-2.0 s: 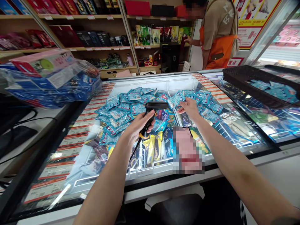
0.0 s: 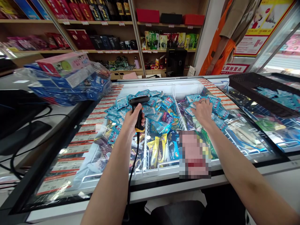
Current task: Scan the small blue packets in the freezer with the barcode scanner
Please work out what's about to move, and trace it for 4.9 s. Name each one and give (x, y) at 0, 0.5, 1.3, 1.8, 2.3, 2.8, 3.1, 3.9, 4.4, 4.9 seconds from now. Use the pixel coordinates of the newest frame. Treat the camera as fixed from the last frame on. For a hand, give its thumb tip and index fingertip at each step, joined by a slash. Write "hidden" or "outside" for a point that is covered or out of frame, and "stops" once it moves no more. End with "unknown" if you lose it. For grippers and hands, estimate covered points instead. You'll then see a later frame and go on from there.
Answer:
black and yellow barcode scanner: (139, 109) (140, 110) (138, 110) (138, 110) (138, 111) (146, 111) (146, 111) (158, 114) (164, 116) (166, 115)
small blue packet: hidden hidden hidden hidden (163, 109) (166, 108) (165, 108) (187, 103) stops
left hand: (143, 105)/(143, 110) (144, 105)/(144, 111) (142, 105)/(143, 111) (142, 105)/(143, 110) (142, 105)/(144, 111) (149, 107)/(151, 113) (150, 108)/(152, 113) (161, 111)/(159, 119) (168, 114)/(167, 120) (170, 113)/(170, 119)
right hand: (192, 107)/(194, 104) (190, 107)/(192, 101) (194, 104)/(196, 99) (169, 109)/(168, 109) (161, 117)/(165, 109) (172, 112)/(172, 111) (165, 112)/(167, 105) (188, 105)/(192, 107) stops

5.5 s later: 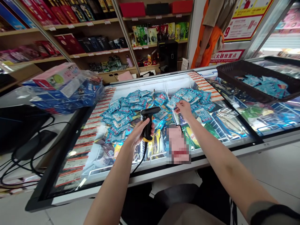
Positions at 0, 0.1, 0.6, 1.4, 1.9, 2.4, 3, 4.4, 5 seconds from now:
black and yellow barcode scanner: (149, 119) (148, 120) (146, 121) (148, 116) (150, 116) (153, 119) (154, 119) (150, 119) (141, 120)
small blue packet: (173, 103) (176, 103) (183, 100) hidden hidden hidden hidden hidden hidden
small blue packet: hidden hidden (162, 109) (169, 103) (170, 103) (170, 104) (169, 104) (173, 104) (181, 95)
left hand: (151, 120)/(155, 120) (150, 120)/(154, 120) (147, 122)/(152, 121) (151, 116)/(153, 119) (155, 119)/(154, 121) (158, 121)/(155, 124) (159, 122)/(156, 125) (154, 121)/(153, 124) (144, 120)/(145, 123)
right hand: (176, 103)/(177, 104) (178, 103)/(178, 103) (164, 107)/(166, 106) (171, 104)/(174, 102) (173, 103)/(177, 105) (173, 104)/(176, 105) (172, 104)/(174, 104) (175, 103)/(178, 100) (173, 108)/(174, 105)

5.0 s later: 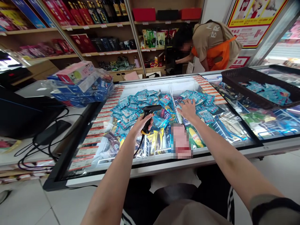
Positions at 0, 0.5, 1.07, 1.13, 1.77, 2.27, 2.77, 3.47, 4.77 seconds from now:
black and yellow barcode scanner: (149, 116) (135, 112) (125, 108) (125, 108) (132, 114) (140, 112) (146, 113) (147, 113) (159, 114)
small blue packet: hidden hidden (142, 98) (142, 99) (150, 109) (158, 105) (161, 102) (164, 105) (180, 101)
left hand: (152, 115)/(152, 119) (139, 112)/(140, 115) (129, 106)/(130, 107) (130, 106)/(131, 107) (137, 113)/(137, 116) (145, 111)/(145, 114) (150, 112)/(151, 114) (151, 113)/(152, 115) (162, 114)/(162, 117)
right hand: (178, 108)/(179, 105) (159, 97)/(161, 93) (135, 94)/(139, 93) (135, 95)/(139, 94) (146, 103)/(150, 98) (159, 111)/(161, 103) (157, 105)/(160, 104) (163, 107)/(167, 104) (182, 100)/(185, 99)

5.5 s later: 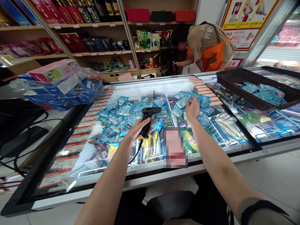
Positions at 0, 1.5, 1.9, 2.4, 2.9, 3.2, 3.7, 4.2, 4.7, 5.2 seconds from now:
black and yellow barcode scanner: (148, 118) (148, 118) (150, 118) (150, 119) (149, 119) (149, 119) (143, 117) (137, 115) (135, 115) (137, 115)
small blue packet: hidden (169, 106) (171, 104) (171, 104) (171, 104) (173, 104) (180, 103) (174, 103) (179, 106) hidden
small blue packet: hidden hidden hidden hidden hidden hidden hidden hidden (153, 114) (168, 110)
left hand: (151, 119)/(153, 119) (150, 118)/(152, 120) (152, 119)/(153, 123) (150, 120)/(153, 123) (150, 120)/(153, 124) (150, 120)/(154, 122) (144, 119)/(149, 120) (138, 115)/(142, 117) (136, 114)/(141, 119) (138, 114)/(142, 118)
right hand: (189, 99)/(190, 96) (174, 102)/(176, 102) (177, 102)/(179, 101) (176, 102)/(179, 102) (177, 102)/(179, 101) (179, 101)/(181, 98) (177, 106)/(183, 99) (170, 107)/(169, 103) (151, 119)/(149, 111) (169, 110)/(172, 106)

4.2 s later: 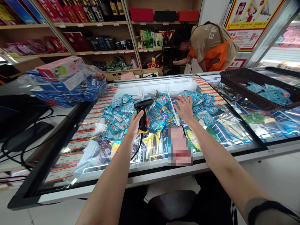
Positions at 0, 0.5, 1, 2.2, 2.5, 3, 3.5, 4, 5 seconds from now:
black and yellow barcode scanner: (142, 111) (141, 111) (143, 112) (156, 115) (157, 115) (157, 115) (153, 114) (144, 109) (134, 109)
small blue packet: hidden (157, 111) (173, 108) (174, 104) (174, 104) (174, 104) (178, 104) (185, 102) (182, 96)
left hand: (144, 111)/(147, 114) (142, 111)/(146, 116) (144, 111)/(148, 114) (157, 117)/(157, 121) (159, 117)/(157, 121) (159, 117)/(157, 121) (155, 115)/(154, 119) (144, 109)/(146, 113) (136, 106)/(139, 111)
right hand: (175, 105)/(173, 101) (156, 117)/(154, 109) (174, 108)/(176, 104) (178, 105)/(178, 102) (178, 105)/(178, 102) (178, 105)/(179, 101) (183, 103)/(183, 97) (183, 105)/(189, 99) (149, 112)/(151, 108)

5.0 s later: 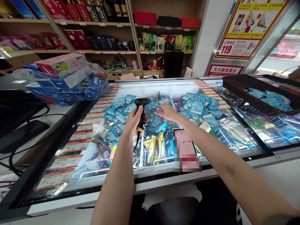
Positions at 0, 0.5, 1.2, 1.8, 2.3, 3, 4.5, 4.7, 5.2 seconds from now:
black and yellow barcode scanner: (141, 109) (142, 109) (157, 113) (160, 114) (157, 112) (153, 111) (142, 109) (139, 110) (144, 110)
small blue packet: (160, 110) (164, 104) (184, 103) (182, 104) (185, 106) (178, 106) (176, 107) (176, 107) hidden
small blue packet: hidden hidden hidden hidden hidden hidden hidden (165, 113) (171, 108)
left hand: (144, 106)/(145, 111) (145, 106)/(146, 112) (161, 114)/(158, 119) (163, 116)/(160, 121) (161, 113)/(160, 117) (157, 111)/(155, 116) (147, 106)/(147, 111) (145, 106)/(145, 111) (149, 107)/(149, 113)
right hand: (155, 113)/(156, 110) (164, 107)/(168, 106) (188, 104)/(192, 103) (187, 105)/(190, 103) (183, 113)/(190, 103) (180, 123)/(180, 108) (174, 109)/(173, 110) (160, 116)/(164, 119) (172, 110)/(176, 107)

